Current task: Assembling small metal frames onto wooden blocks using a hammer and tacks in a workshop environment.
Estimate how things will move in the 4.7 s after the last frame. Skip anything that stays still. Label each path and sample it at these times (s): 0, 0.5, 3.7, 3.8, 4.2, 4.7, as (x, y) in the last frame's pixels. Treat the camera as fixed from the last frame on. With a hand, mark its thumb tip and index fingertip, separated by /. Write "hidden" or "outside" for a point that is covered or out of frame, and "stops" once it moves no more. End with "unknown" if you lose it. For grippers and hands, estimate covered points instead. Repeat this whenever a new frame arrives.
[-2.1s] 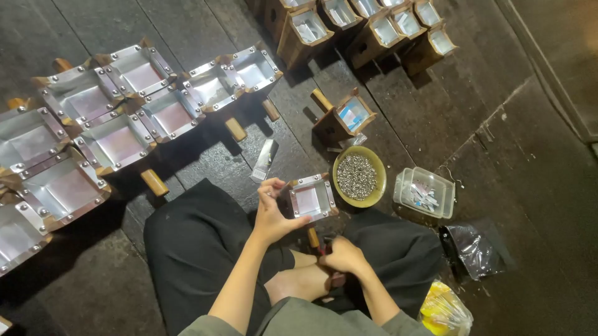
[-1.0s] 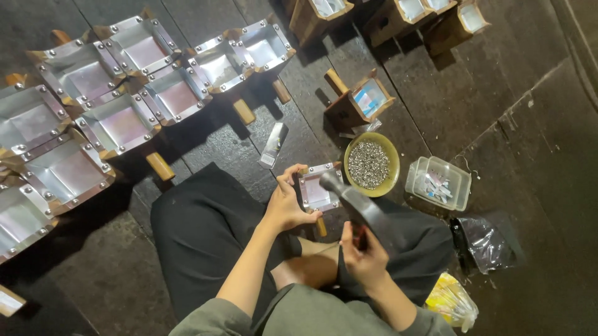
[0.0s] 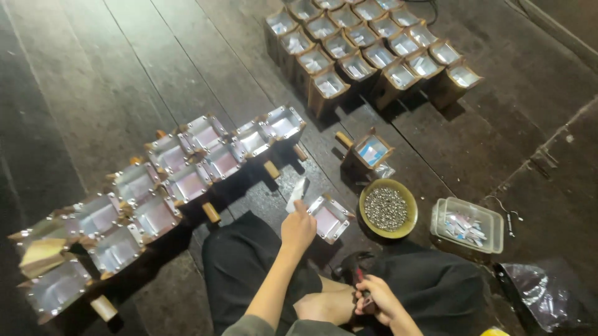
claw hammer with red and black handle: (360, 280) (342, 283) (339, 279) stops
wooden block with tacked metal frame: (329, 219) (322, 211) (230, 111) stops
wooden block with blue strips in its metal tray: (371, 152) (371, 152) (356, 206) (364, 211) (367, 218) (353, 213)
right hand: (361, 285)/(359, 286) (340, 283)/(344, 295) (351, 212)/(343, 213) (353, 211)/(347, 212) (359, 227)/(354, 220) (351, 223)/(348, 218)

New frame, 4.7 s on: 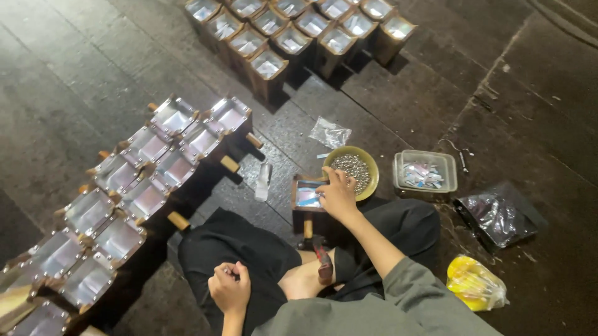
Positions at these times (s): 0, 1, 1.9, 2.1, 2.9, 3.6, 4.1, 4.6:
wooden block with blue strips in its metal tray: (310, 194) (307, 194) (308, 196) (311, 195) (288, 199) (295, 196) (292, 208) (294, 210)
left hand: (237, 266)/(232, 272) (238, 266)/(233, 272) (239, 264)/(234, 269) (242, 259)/(238, 264) (301, 213)/(290, 209) (304, 214)/(296, 215) (304, 219)/(295, 223) (303, 220)/(294, 223)
right hand: (322, 199)/(319, 194) (317, 209)/(315, 205) (312, 214)/(314, 209) (311, 213)/(315, 209) (307, 200)/(305, 201) (237, 248)/(227, 234) unknown

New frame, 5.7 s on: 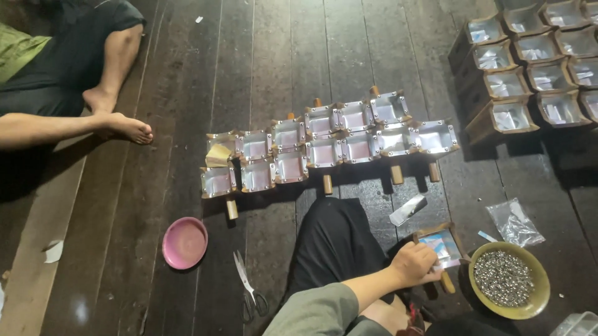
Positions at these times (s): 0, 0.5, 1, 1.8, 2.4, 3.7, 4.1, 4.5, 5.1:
wooden block with blue strips in its metal tray: (437, 248) (434, 244) (426, 254) (414, 241) (416, 240) (420, 243) (418, 245) (418, 250) (411, 242)
left hand: (440, 266)/(431, 263) (436, 265)/(428, 259) (430, 272)/(419, 267) (414, 265)/(408, 255) (415, 264)/(408, 254) (420, 266)/(413, 256) (422, 266)/(415, 259) (419, 274)/(411, 263) (423, 278)/(408, 258)

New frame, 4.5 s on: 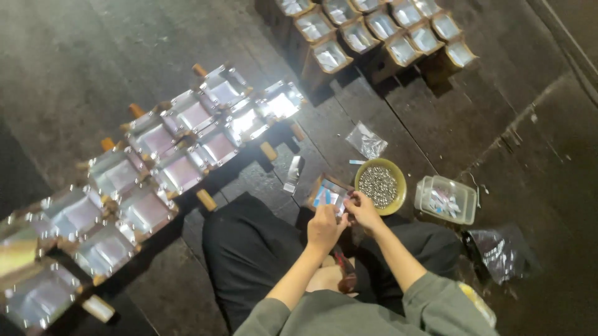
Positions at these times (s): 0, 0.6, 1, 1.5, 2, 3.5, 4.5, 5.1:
claw hammer with red and black handle: (345, 271) (345, 271) (345, 271) (345, 271) (345, 271) (345, 271) (345, 271) (366, 264)
left hand: (345, 216)/(336, 213) (348, 217)/(331, 210) (338, 212)/(329, 211) (342, 215)/(336, 214) (345, 215)/(339, 213) (352, 196)/(352, 195) stops
right hand: (341, 202)/(346, 197) (336, 195)/(339, 175) (334, 196)/(335, 178) (338, 199)/(340, 180) (333, 201)/(339, 181) (337, 207)/(342, 184) (355, 223)/(357, 223) (349, 261)/(357, 264)

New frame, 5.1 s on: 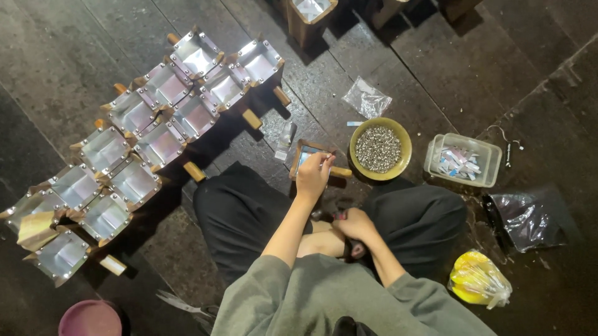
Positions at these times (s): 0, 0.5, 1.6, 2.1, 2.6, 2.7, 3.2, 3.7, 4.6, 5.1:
claw hammer with red and black handle: (344, 231) (379, 186) (361, 189) (337, 232) (325, 231) stops
wooden block with blue strips in its metal tray: (311, 161) (312, 160) (312, 159) (320, 161) (319, 164) (321, 166) (326, 174) stops
left hand: (334, 158)/(328, 160) (332, 159)/(332, 161) (330, 161)/(331, 162) (319, 152)/(319, 124) (303, 163)/(302, 136) (304, 165)/(303, 140) (335, 173)/(329, 152) (335, 174)/(333, 158) stops
right hand: (334, 226)/(344, 229) (371, 192)/(373, 176) (356, 189)/(362, 180) (332, 215)/(330, 223) (315, 223)/(331, 229) (329, 211)/(337, 215) (339, 171)/(339, 162) (342, 167)/(340, 165) (396, 146)/(397, 148) (384, 161)/(382, 158)

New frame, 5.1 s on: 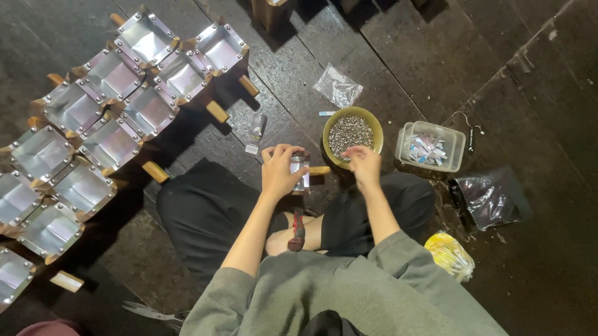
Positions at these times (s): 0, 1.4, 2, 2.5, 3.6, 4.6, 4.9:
claw hammer with red and black handle: (298, 229) (317, 226) (335, 185) (332, 193) (331, 198) (291, 218) (286, 239)
wooden block with blue strips in its metal tray: (296, 173) (298, 171) (296, 170) (295, 168) (294, 169) (286, 153) (291, 166)
left hand: (306, 171)/(302, 154) (309, 169)/(303, 152) (306, 173)/(302, 151) (307, 175)/(300, 150) (306, 177)/(299, 150) (311, 153)/(315, 157) (324, 195)/(337, 183)
right hand: (351, 154)/(349, 150) (310, 222)/(310, 215) (330, 200)/(336, 181) (329, 200)/(327, 197) (325, 212)/(331, 191) (312, 207)/(310, 198) (335, 186)/(335, 182)

